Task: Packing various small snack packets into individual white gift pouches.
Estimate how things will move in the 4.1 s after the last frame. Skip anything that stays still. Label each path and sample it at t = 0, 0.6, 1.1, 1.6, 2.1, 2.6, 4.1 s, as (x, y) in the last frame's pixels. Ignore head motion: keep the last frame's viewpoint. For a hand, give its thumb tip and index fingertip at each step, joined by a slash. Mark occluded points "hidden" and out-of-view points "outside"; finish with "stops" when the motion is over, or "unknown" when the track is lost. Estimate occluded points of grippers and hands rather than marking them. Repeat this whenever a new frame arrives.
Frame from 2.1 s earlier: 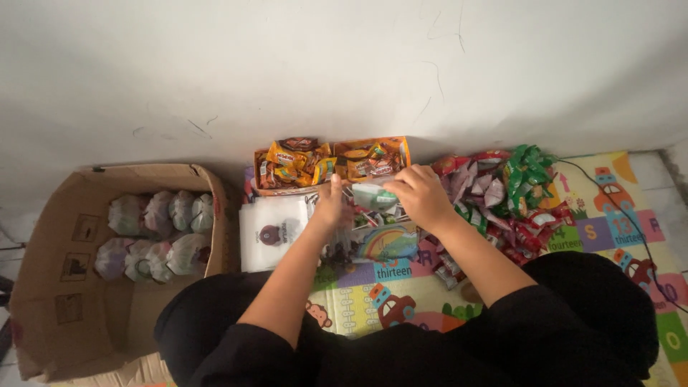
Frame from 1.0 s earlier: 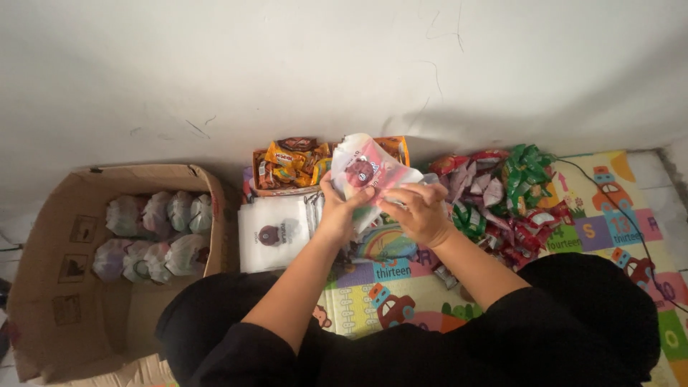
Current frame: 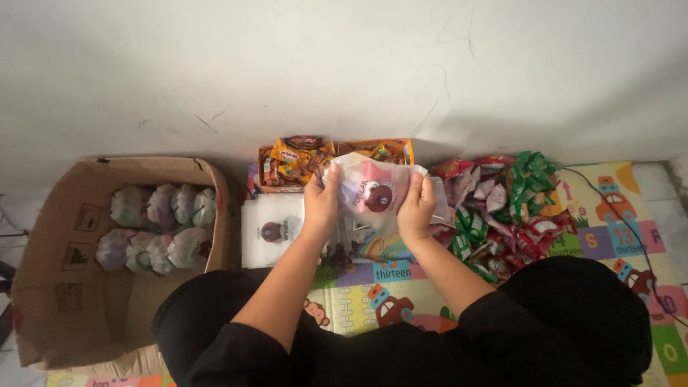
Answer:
cinched white bear pouch with snacks: (372, 190) (380, 186) (287, 152) (93, 202) (170, 246) (201, 245) (204, 237)
left hand: (340, 167)/(345, 174) (367, 189)/(349, 174) (297, 154)/(252, 143) (96, 209)/(68, 203) (184, 251)/(149, 254) (212, 253)/(183, 254) (194, 206)/(177, 204)
right hand: (417, 176)/(414, 170) (425, 182)/(416, 178) (401, 183)/(390, 183) (384, 199)/(375, 199) (376, 215)/(369, 213) (366, 233)/(363, 229) (377, 221)/(375, 217)

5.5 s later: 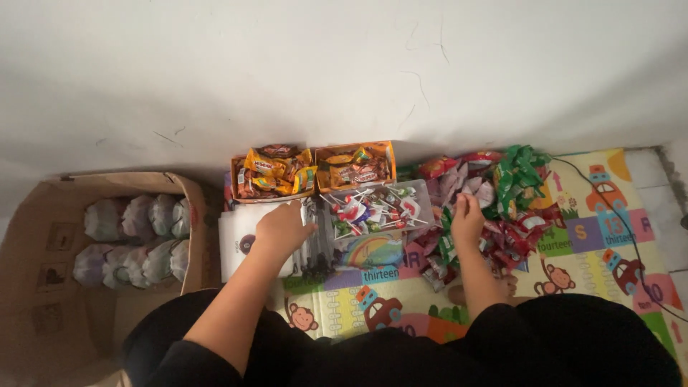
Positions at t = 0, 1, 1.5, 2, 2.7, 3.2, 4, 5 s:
red Garuda Rosta packet: (436, 168) (436, 168) (435, 155) (458, 161) (388, 181) (350, 196) stops
left hand: (314, 228)/(296, 210) (313, 218)/(296, 203) (314, 220)/(299, 205) (309, 224)/(295, 207) (323, 237)/(316, 216) (337, 245)/(345, 210) (329, 260)/(333, 226) (307, 260)/(307, 228)
right hand: (462, 195)/(460, 194) (432, 162)/(439, 163) (423, 156)/(433, 154) (454, 161)/(468, 165) (380, 197)/(392, 178) (346, 201)/(365, 185) (503, 224)/(501, 225) (464, 218)/(455, 223)

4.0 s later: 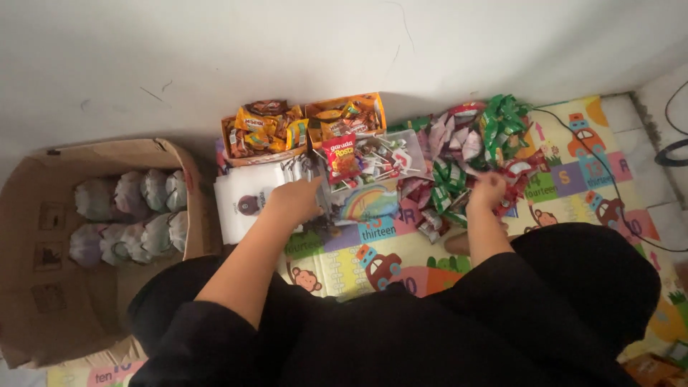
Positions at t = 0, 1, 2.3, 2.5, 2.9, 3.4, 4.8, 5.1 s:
pink snack packet: hidden hidden (469, 117) (453, 102) (346, 156) (336, 171) (341, 173) (341, 173)
left hand: (320, 212)/(321, 181) (299, 216)/(296, 186) (301, 208)/(301, 181) (302, 205)/(301, 177) (311, 206)/(311, 181) (322, 217)/(330, 178) (331, 194)/(336, 180) (333, 200)/(338, 179)
right hand: (487, 174)/(485, 175) (450, 174)/(442, 181) (468, 132)/(480, 125) (446, 117)/(475, 107) (350, 166)/(356, 150) (345, 178)/(355, 154) (364, 132)/(361, 124) (364, 122)/(372, 110)

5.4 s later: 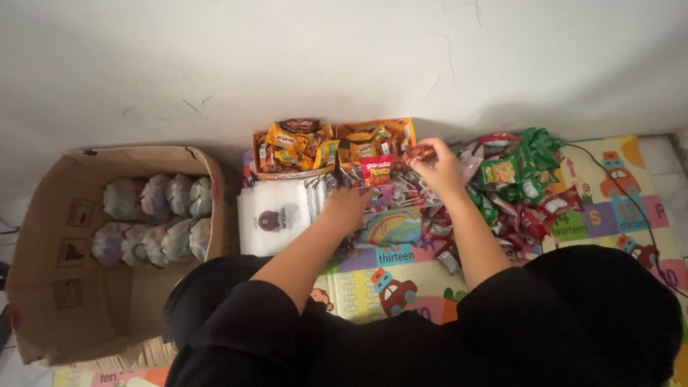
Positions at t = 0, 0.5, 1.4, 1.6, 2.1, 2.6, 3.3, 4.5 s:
white bear-print drawstring pouch: (272, 217) (272, 217) (272, 217) (272, 217) (272, 217) (272, 215) (315, 183) (355, 176)
small brown wrapped snack: (419, 154) (365, 203) (377, 208) (377, 208) hidden hidden hidden hidden
left hand: (360, 223)/(369, 195) (308, 199)/(305, 198) (311, 216)/(306, 217) (316, 200)/(309, 202) (307, 206)/(302, 209) (309, 198)/(296, 198) (327, 184)/(322, 172) (340, 194)/(350, 175)
right hand: (413, 163)/(419, 144) (371, 210)/(364, 201) (400, 217)/(399, 204) (391, 215)/(387, 203) (387, 226)/(380, 213) (386, 225)/(381, 214) (379, 228)/(372, 213) (389, 190)/(386, 172)

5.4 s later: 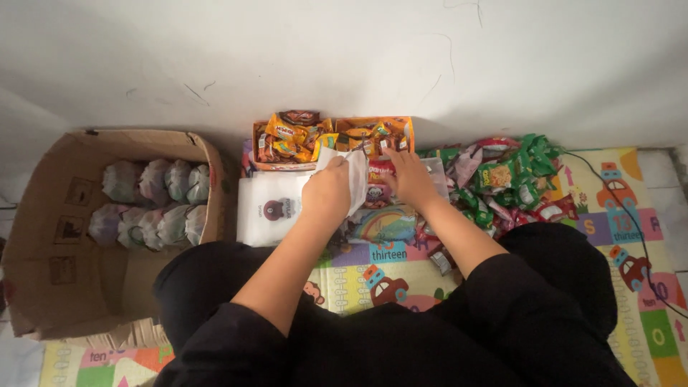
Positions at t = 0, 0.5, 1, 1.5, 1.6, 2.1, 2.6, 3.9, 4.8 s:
white bear-print drawstring pouch: (344, 175) (349, 170) (362, 170) (367, 155) (373, 156) (371, 161) (387, 161) (385, 153) (375, 134)
red Garuda Rosta packet: (380, 172) (405, 131) (401, 159) (404, 171) (401, 168) (370, 154) (377, 148) (366, 134) (351, 118)
left hand: (336, 185)/(343, 177) (350, 177)/(348, 155) (367, 182)/(364, 147) (372, 187)/(379, 148) (374, 195)/(394, 162) (403, 213)/(427, 181) (339, 132)/(309, 101) (375, 164)/(350, 142) (362, 142)/(344, 134)
right hand: (378, 174)/(382, 150) (413, 140)/(427, 141) (410, 169)/(421, 164) (407, 183)/(416, 179) (403, 181)/(411, 174) (393, 172)/(397, 173) (408, 157)/(406, 162) (418, 152)/(420, 156) (379, 182)/(389, 183)

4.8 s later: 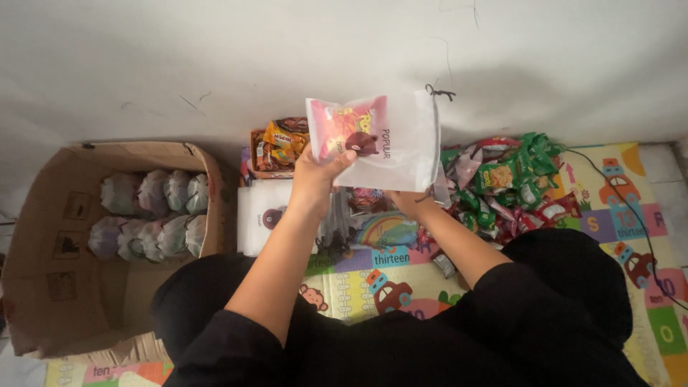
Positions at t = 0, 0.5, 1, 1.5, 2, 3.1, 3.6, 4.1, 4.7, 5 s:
white bear-print drawstring pouch: (373, 142) (367, 136) (385, 146) (409, 150) (408, 157) (415, 170) (415, 162) (412, 165) (403, 162) (363, 130)
red Garuda Rosta packet: (348, 128) (341, 124) (362, 129) (375, 139) (376, 142) (397, 145) (401, 135) (392, 136) (379, 140) (332, 114)
pink snack packet: (369, 195) (446, 128) (447, 136) (434, 146) (413, 155) (398, 181) (399, 172) (385, 172) (381, 177) (336, 143)
left hand: (360, 150)/(342, 142) (355, 148)/(336, 142) (371, 156)/(350, 143) (404, 192)/(381, 143) (403, 195)/(381, 150) (400, 220)/(387, 154) (402, 217)/(380, 143) (402, 192)/(383, 149) (393, 183)/(377, 155) (357, 147)/(338, 137)
right hand: (379, 187)/(389, 187) (440, 136)/(456, 117) (469, 139)/(474, 129) (443, 156)/(454, 145) (430, 173)/(447, 142) (428, 185)/(435, 160) (426, 189)/(429, 157) (418, 197)/(418, 157) (413, 181)/(420, 156) (439, 145)/(445, 128)

